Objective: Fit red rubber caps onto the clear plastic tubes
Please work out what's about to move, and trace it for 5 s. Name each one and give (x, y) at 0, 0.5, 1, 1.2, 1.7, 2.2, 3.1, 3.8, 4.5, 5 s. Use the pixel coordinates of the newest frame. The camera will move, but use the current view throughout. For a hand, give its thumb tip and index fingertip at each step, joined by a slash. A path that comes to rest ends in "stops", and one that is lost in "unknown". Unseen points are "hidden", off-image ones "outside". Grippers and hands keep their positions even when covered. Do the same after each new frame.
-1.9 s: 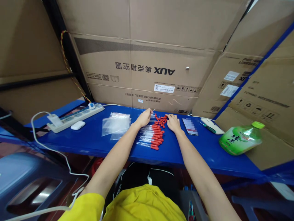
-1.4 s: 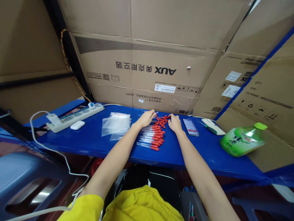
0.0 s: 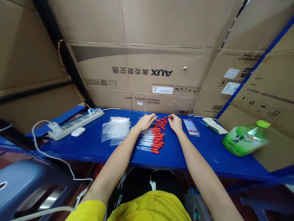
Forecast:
red rubber cap: (170, 117) (169, 116) (168, 115) (165, 116) (162, 117) (162, 118) stops
right hand: (169, 119)/(168, 118) (168, 118)/(167, 116) (167, 115)/(166, 114) (164, 116)/(163, 116) (161, 119)/(161, 118) (161, 120)/(160, 119) (161, 122)/(160, 122) stops

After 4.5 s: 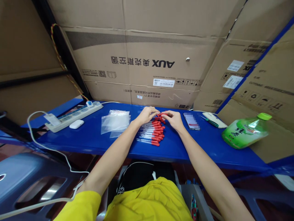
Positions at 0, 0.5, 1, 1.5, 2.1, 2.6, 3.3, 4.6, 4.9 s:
clear plastic tube: (157, 114) (157, 113) (157, 109) (155, 110) (152, 108) stops
left hand: (160, 113)/(161, 115) (160, 113)/(161, 115) (157, 106)/(159, 106) (147, 99)/(151, 107) (145, 100)/(147, 107) stops

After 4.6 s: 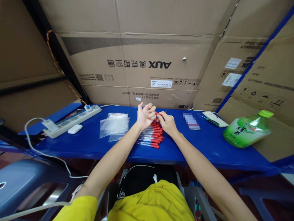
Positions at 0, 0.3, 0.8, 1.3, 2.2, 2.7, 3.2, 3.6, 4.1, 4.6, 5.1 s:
clear plastic tube: (151, 110) (150, 111) (150, 111) (147, 120) hidden hidden hidden hidden hidden hidden hidden
left hand: (144, 102)/(147, 110) (144, 101)/(146, 109) (144, 101)/(148, 108) (134, 102)/(138, 106) (150, 120)/(151, 119) (150, 115)/(151, 116) (151, 113)/(152, 113) (153, 115)/(153, 116) (154, 115)/(154, 116) (157, 113)/(156, 116) (158, 112)/(157, 117)
right hand: (158, 116)/(156, 118) (157, 116)/(156, 117) (158, 116)/(157, 115) (155, 121)/(154, 121) (155, 123)/(154, 123) (164, 116)/(160, 115) (157, 122)/(153, 121) (158, 122)/(153, 117) (159, 118)/(155, 117) (162, 114)/(162, 112) (160, 113)/(161, 113)

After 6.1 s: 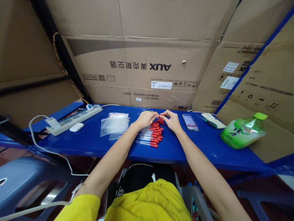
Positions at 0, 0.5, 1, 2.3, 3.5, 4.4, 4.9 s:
right hand: (160, 116)/(161, 116) (161, 115)/(161, 114) (163, 113)/(162, 112) (162, 115)/(161, 114) (160, 117)/(159, 116) (162, 111)/(161, 111) (158, 118)/(157, 116)

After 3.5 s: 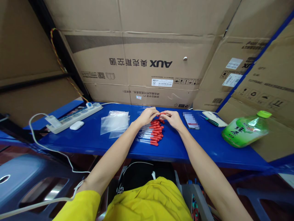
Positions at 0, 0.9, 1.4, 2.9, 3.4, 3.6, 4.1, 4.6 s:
red rubber cap: hidden hidden hidden hidden (163, 119) (165, 117) (161, 114) (161, 114)
left hand: (160, 114)/(160, 117) (159, 110)/(159, 116) (156, 116)/(155, 117) (150, 114)/(154, 112) (155, 111)/(154, 115) (156, 113)/(154, 116) (158, 112)/(159, 114) (159, 112)/(160, 116)
right hand: (161, 116)/(159, 115) (163, 109)/(162, 109) (158, 116)/(157, 115) (163, 116)/(159, 116) (163, 123)/(162, 119) (164, 120)/(163, 118) (160, 115)/(159, 115) (160, 114)/(160, 114)

